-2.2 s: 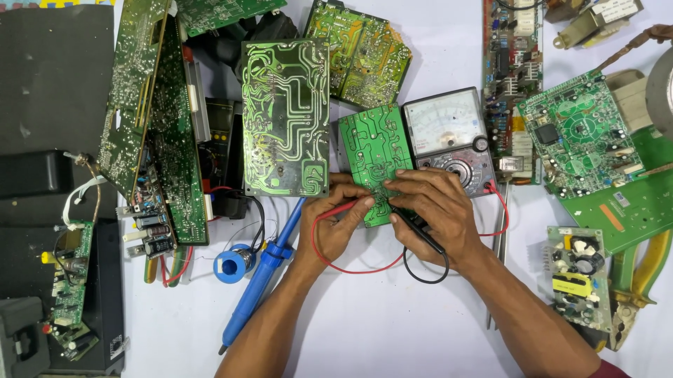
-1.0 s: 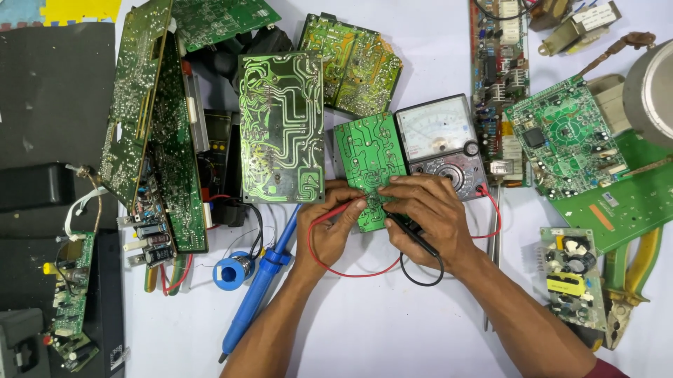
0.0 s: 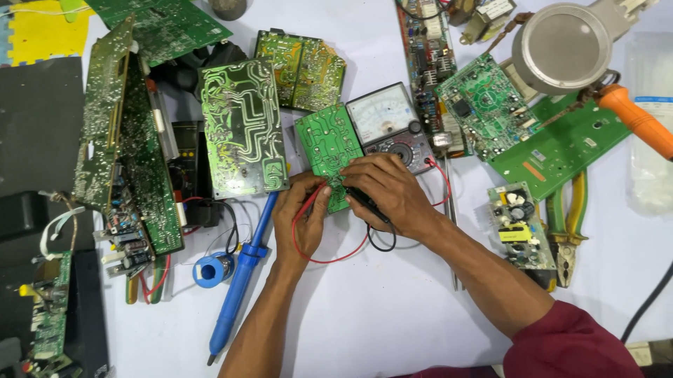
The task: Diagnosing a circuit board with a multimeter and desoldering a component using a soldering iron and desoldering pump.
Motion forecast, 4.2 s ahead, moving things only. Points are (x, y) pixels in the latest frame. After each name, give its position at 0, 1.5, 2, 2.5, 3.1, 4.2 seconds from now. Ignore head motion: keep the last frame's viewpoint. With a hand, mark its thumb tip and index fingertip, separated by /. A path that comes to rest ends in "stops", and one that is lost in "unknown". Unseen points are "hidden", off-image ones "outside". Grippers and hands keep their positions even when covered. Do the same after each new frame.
red multimeter probe: (309, 201) (311, 230) stops
black multimeter probe: (368, 204) (412, 183) stops
blue desoldering pump with yellow cap: (248, 262) (261, 270) (316, 355) (275, 350) (358, 322) (209, 184)
orange-handled soldering iron: (637, 120) hidden (546, 205) (539, 214) (466, 236) (393, 203)
left hand: (328, 187)/(324, 180) (265, 287)/(245, 250) (279, 253)/(276, 243) (366, 364)/(371, 351) (359, 320)/(358, 284) (156, 209)/(216, 137)

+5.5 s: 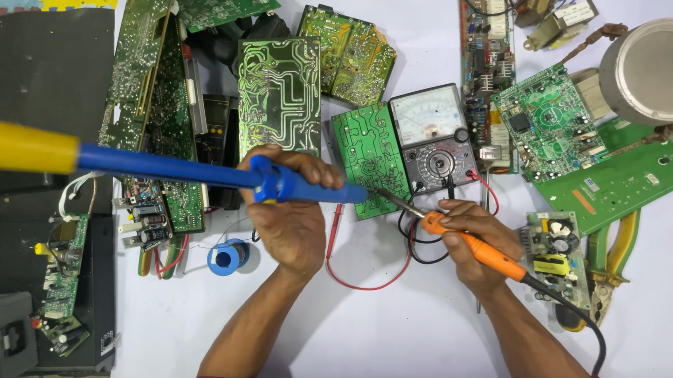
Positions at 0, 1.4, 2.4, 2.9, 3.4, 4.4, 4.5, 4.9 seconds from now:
blue desoldering pump with yellow cap: (271, 183) (264, 195) (259, 176) (286, 187) (320, 208) (359, 261) (350, 243) (238, 181)
orange-handled soldering iron: (475, 247) (472, 241) (460, 244) (461, 247) (604, 232) (548, 214) (541, 218) (468, 241)
left hand: (250, 217)/(277, 156) (282, 218)/(289, 151) (244, 201)/(264, 148) (280, 220)/(292, 167) (363, 228)/(337, 191) (355, 270)/(359, 253) (364, 257)/(358, 227) (203, 213)/(237, 143)
right hand: (454, 234)/(451, 221) (443, 230)/(441, 215) (432, 234)/(433, 221) (431, 235)/(432, 224) (616, 234)/(598, 201) (546, 218)/(530, 186) (523, 213)/(519, 189) (442, 233)/(441, 214)

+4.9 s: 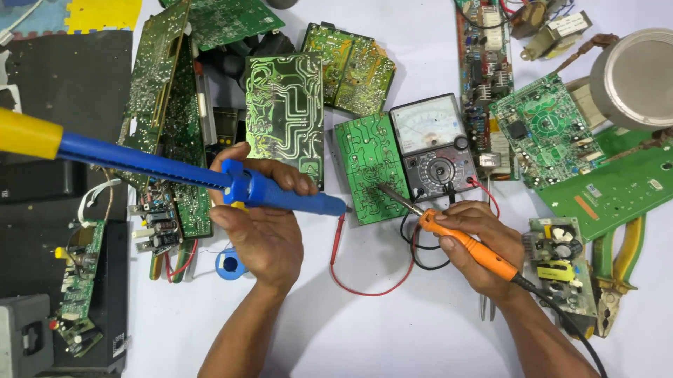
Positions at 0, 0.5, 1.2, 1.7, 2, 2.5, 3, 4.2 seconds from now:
red multimeter probe: (339, 234) (339, 234) (339, 234) (339, 234) (339, 234) (339, 234) (348, 219) (358, 189)
black multimeter probe: (451, 195) (451, 195) (451, 195) (451, 195) (451, 195) (451, 195) (458, 196) (412, 185)
blue desoldering pump with yellow cap: (247, 187) (270, 186) (273, 198) (308, 284) (290, 281) (292, 257) (284, 261) (284, 261)
orange-handled soldering iron: (470, 246) (459, 255) (653, 305) outside outside outside stops
left hand: (215, 216)/(247, 152) (251, 216)/(267, 161) (290, 223)/(277, 166) (332, 290)/(307, 250) (303, 287)/(278, 256) (305, 263)/(290, 245) (365, 245)/(362, 225) (372, 198)/(374, 183)
right hand: (445, 239)/(444, 219) (432, 246)/(428, 232) (635, 280)/(620, 266) outside outside (654, 194)/outside (464, 208)/(472, 210) (396, 171)/(394, 153)

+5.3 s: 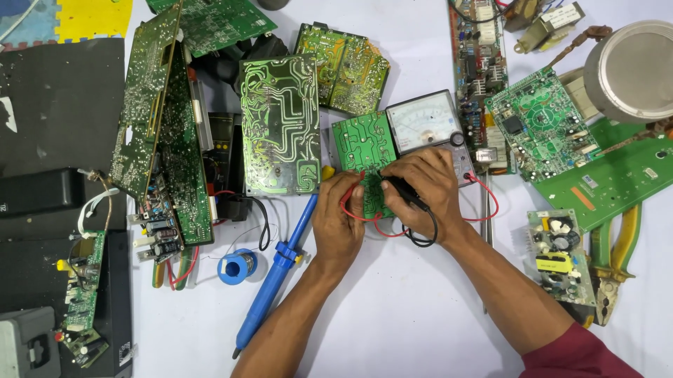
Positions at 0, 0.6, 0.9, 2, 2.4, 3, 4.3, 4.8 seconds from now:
black multimeter probe: (406, 192) (406, 196) (407, 196) (407, 196) (407, 202) (406, 199) (408, 201) (413, 204)
left hand: (359, 186)/(361, 178) (359, 187)/(359, 183) (359, 187)/(361, 179) (359, 188)/(362, 181) (360, 189)/(363, 186) (359, 191)/(358, 191) stops

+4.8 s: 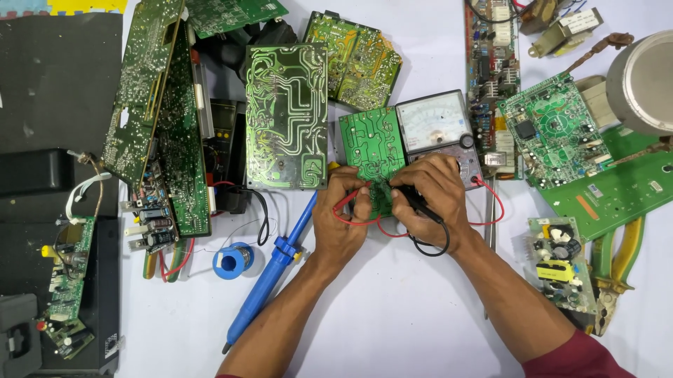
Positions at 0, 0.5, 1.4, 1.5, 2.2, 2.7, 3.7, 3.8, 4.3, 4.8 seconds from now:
right hand: (392, 188)/(394, 187) (391, 190)/(392, 189) (381, 195)/(385, 188) (383, 192)/(385, 184) (385, 190)/(390, 187) (385, 190)/(388, 186) (383, 190)/(385, 184) (380, 192)/(383, 186) stops

